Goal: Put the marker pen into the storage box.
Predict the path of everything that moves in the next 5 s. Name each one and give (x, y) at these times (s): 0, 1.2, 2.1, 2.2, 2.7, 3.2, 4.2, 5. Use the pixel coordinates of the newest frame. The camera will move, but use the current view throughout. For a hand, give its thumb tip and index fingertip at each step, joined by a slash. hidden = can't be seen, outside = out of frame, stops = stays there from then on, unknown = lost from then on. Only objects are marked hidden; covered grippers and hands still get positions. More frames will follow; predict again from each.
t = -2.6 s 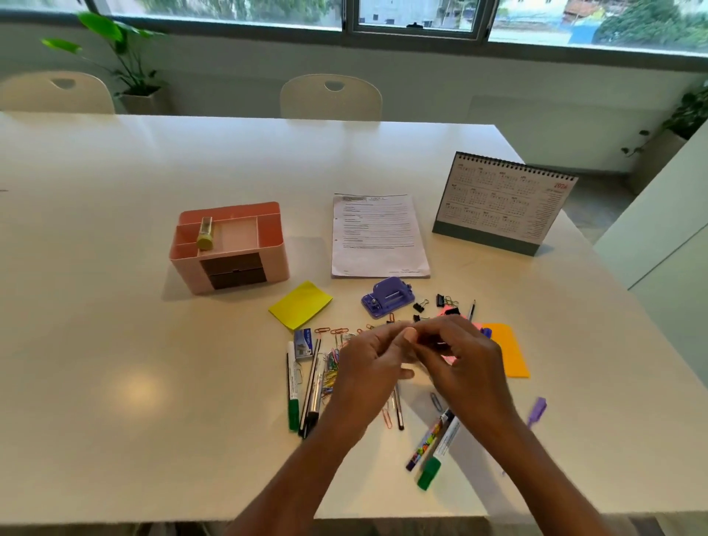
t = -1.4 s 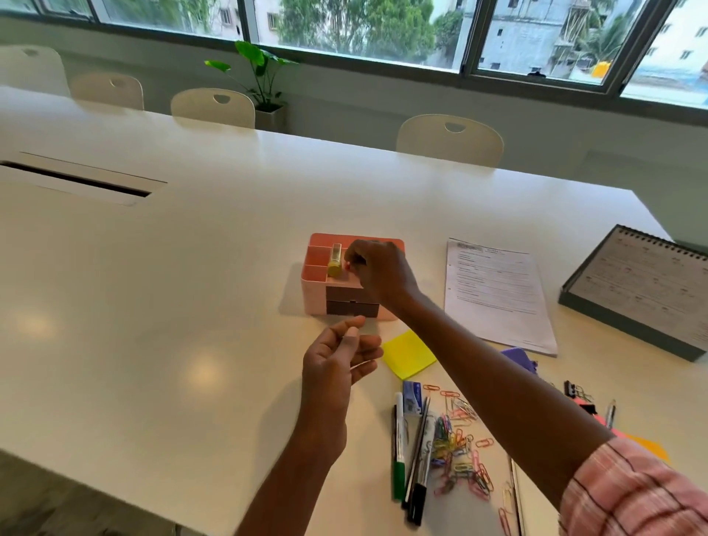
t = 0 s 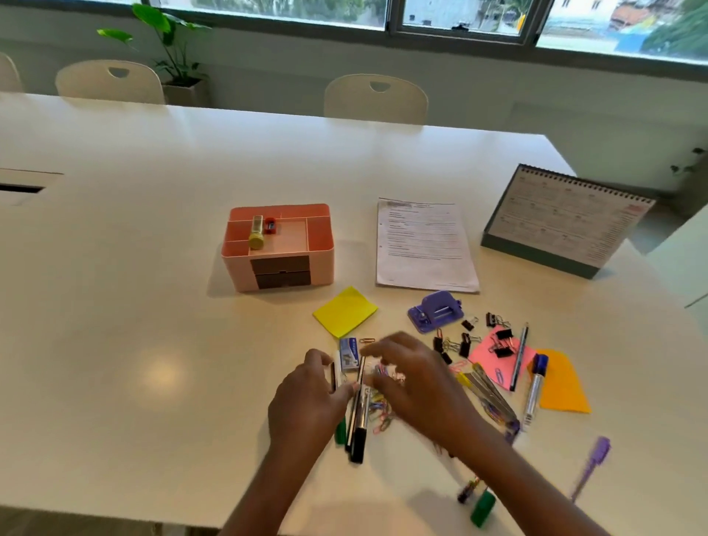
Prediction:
green-capped marker: (337, 407) (332, 421) (349, 386) (358, 382) (369, 404) (372, 407) (394, 434) (395, 426)
black-capped marker: (362, 423) (361, 451) (370, 387) (373, 389) (378, 396) (381, 398) (401, 418) (400, 409)
green-capped marker: (496, 486) (496, 486) (496, 486) (496, 486) (496, 486) (504, 499) (426, 438) (423, 422)
blue-capped marker: (534, 388) (534, 388) (534, 388) (534, 388) (534, 388) (534, 388) (534, 388) (547, 373)
left hand: (355, 374)/(331, 356) (326, 426)/(343, 414) (352, 396)/(360, 382) (365, 394)/(374, 384) (385, 405)/(394, 384) (387, 404)/(396, 383) (410, 425)/(412, 393) (405, 410)/(411, 388)
right hand: (368, 377)/(363, 350) (365, 481)/(345, 455) (374, 393)/(371, 368) (373, 386)/(376, 362) (428, 393)/(425, 376) (497, 498)/(475, 474) (431, 416)/(424, 408) (539, 383)/(554, 371)

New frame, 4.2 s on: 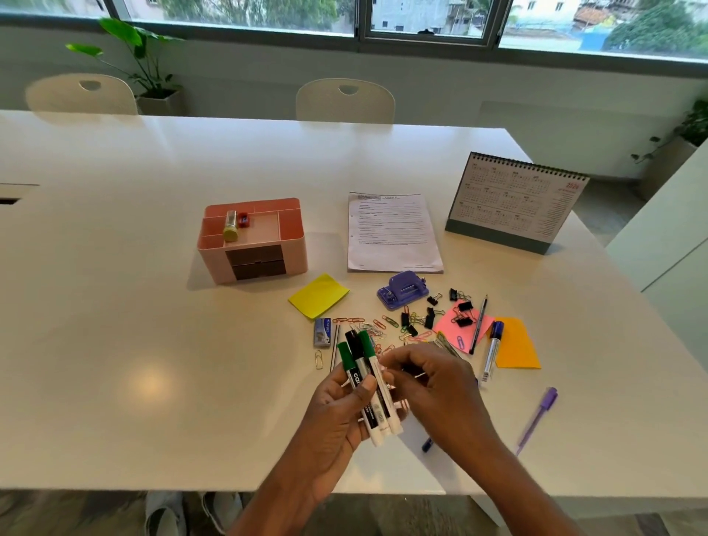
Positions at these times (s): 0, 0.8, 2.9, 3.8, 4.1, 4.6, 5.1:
green-capped marker: (360, 391) (361, 384) (258, 318) (192, 184) (191, 188) (202, 211) (198, 203)
black-capped marker: (367, 379) (366, 372) (267, 319) (200, 184) (197, 188) (209, 211) (205, 203)
green-capped marker: (379, 381) (376, 366) hidden (187, 177) (187, 182) (203, 207) (200, 199)
blue-capped marker: (491, 353) (494, 331) hidden (201, 182) (198, 188) (211, 211) (208, 201)
left hand: (372, 380)/(375, 354) (367, 367)/(375, 351) (306, 333)/(300, 295) (194, 188)/(199, 181) (192, 191)/(195, 184) (207, 219)/(200, 213) (200, 206)/(197, 199)
right hand: (391, 372)/(384, 365) (490, 341)/(503, 330) (222, 335)/(248, 308) (167, 160)/(183, 154) (167, 164)/(180, 157) (180, 192)/(191, 187) (176, 177)/(183, 169)

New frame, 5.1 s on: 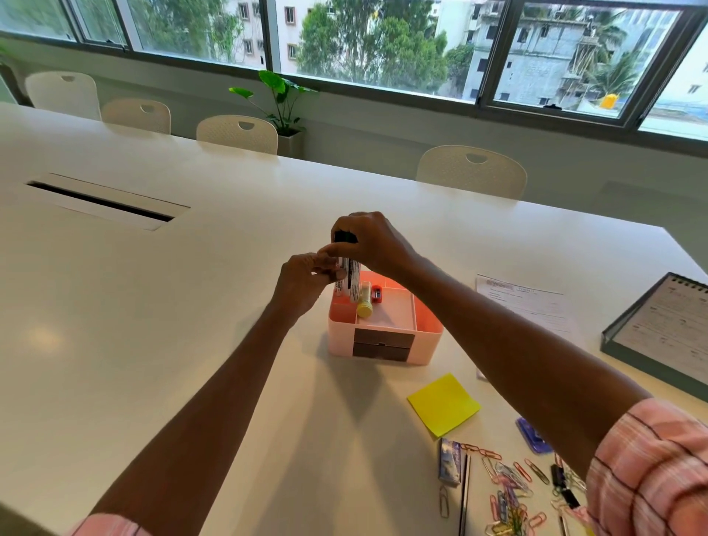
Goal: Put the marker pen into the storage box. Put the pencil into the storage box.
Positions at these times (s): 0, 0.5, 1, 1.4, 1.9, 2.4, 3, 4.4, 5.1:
blue-capped marker: (355, 274) (355, 280) (356, 285) stops
dark striped pencil: (464, 497) (464, 497) (464, 497) (464, 497) (464, 497) (464, 497) (464, 497) (495, 506) (402, 388)
dark striped pencil: (563, 525) (563, 525) (563, 525) (563, 525) (563, 525) (563, 525) (563, 525) outside (413, 403)
left hand: (340, 272)/(337, 263) (341, 290)/(340, 285) (342, 287)/(339, 275) (315, 277)/(314, 266) (350, 299)/(342, 294) (348, 276)/(348, 267) (458, 425)/(421, 371) (512, 518)/(511, 520) (404, 398)/(404, 384)
right hand: (329, 243)/(336, 235) (330, 261)/(337, 265) (334, 263)/(339, 266) (375, 247)/(371, 254) (472, 310)/(453, 300) (557, 396)/(518, 362) (604, 512)/(574, 444) outside/(546, 511) (412, 400)/(405, 381)

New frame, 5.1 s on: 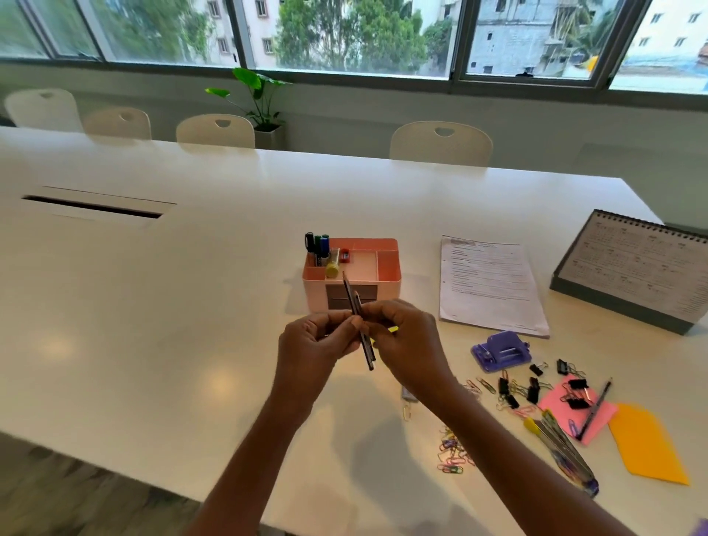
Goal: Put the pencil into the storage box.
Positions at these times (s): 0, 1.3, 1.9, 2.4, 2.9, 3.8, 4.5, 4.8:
dark striped pencil: (357, 319) (304, 250) (305, 259) stops
dark striped pencil: (365, 328) (312, 261) stops
dark striped pencil: (594, 409) (594, 409) (594, 409) (594, 409) (594, 409) (605, 400) (477, 367) (358, 281)
left hand: (355, 322)/(356, 314) (305, 249)/(300, 244) (305, 254)/(300, 250) (343, 271)/(339, 257) (488, 352)/(487, 331) (542, 412)/(555, 407) (453, 336)/(453, 322) (341, 262)/(331, 251)
right hand: (363, 325)/(355, 310) (311, 255)/(316, 251) (316, 253)/(316, 249) (360, 283)/(370, 266) (510, 364)/(511, 351) (597, 428)/(604, 423) (510, 414)/(509, 390) (489, 421)/(488, 400)

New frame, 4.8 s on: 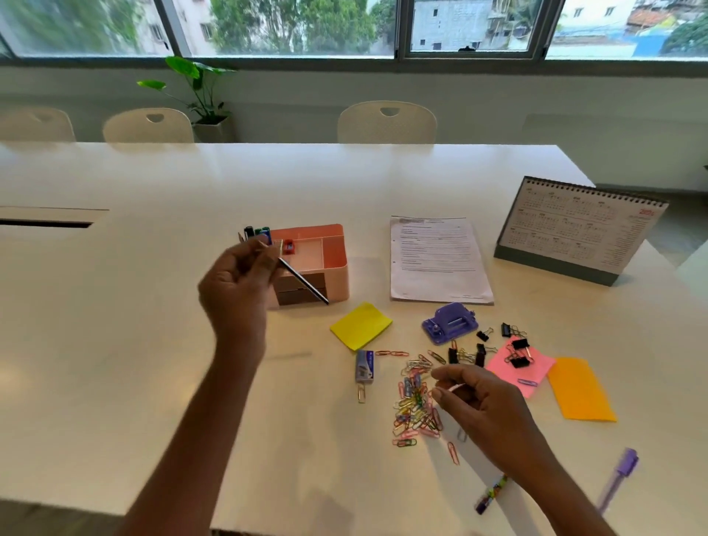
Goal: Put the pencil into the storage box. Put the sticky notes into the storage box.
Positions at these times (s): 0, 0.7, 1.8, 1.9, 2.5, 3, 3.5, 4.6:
dark striped pencil: (294, 272) (244, 249) (246, 256) stops
yellow sticky notes: (361, 326) (361, 326) (361, 326) (361, 326) (367, 314) (367, 300) (392, 304) (430, 366)
orange sticky notes: (580, 389) (580, 389) (580, 389) (580, 389) (580, 389) (573, 385) (576, 381) (588, 360)
left hand: (274, 254)/(264, 243) (235, 229)/(227, 221) (310, 273)/(301, 263) (348, 298)/(344, 287) (377, 319)/(367, 305) (368, 306)/(370, 291) (381, 318)/(377, 299) (413, 367)/(407, 331)
right hand: (436, 392)/(432, 373) (426, 396)/(418, 381) (429, 407)/(422, 391) (428, 413)/(423, 397) (487, 434)/(482, 423) (566, 393)/(617, 403) (571, 398)/(604, 394) (606, 369)/(607, 368)

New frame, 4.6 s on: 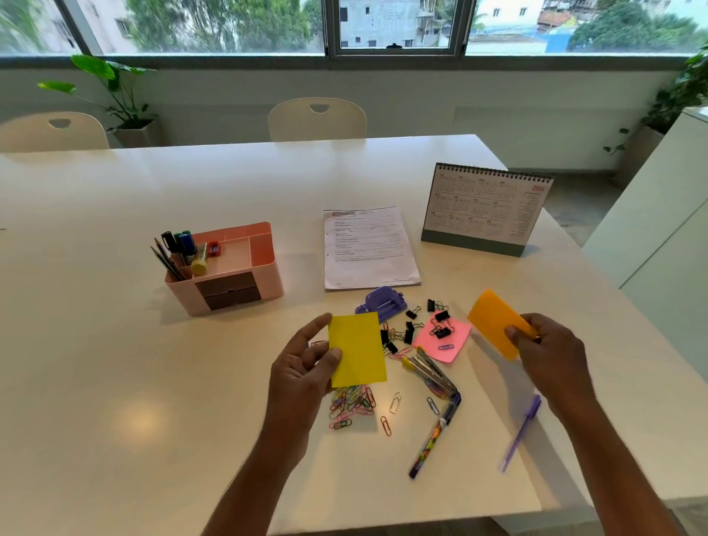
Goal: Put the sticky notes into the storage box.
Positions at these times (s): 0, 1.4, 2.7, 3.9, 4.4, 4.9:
yellow sticky notes: (357, 348) (356, 382) (353, 396) (360, 403) (356, 408) (359, 411)
orange sticky notes: (500, 324) (362, 377) (355, 392) (363, 403) (358, 406) (360, 409)
pink sticky notes: (442, 337) (442, 337) (442, 325) (361, 397) (357, 403) (360, 406)
left hand: (337, 350)/(329, 317) (328, 350)/(366, 339) (324, 356)/(368, 355) (333, 360)/(375, 355) (320, 365)/(367, 357) (328, 363)/(374, 363)
right hand: (510, 328)/(511, 328) (367, 430)/(359, 392) (469, 329)/(462, 316) (398, 414)/(384, 405) (384, 441)/(372, 423) (381, 399)/(369, 369)

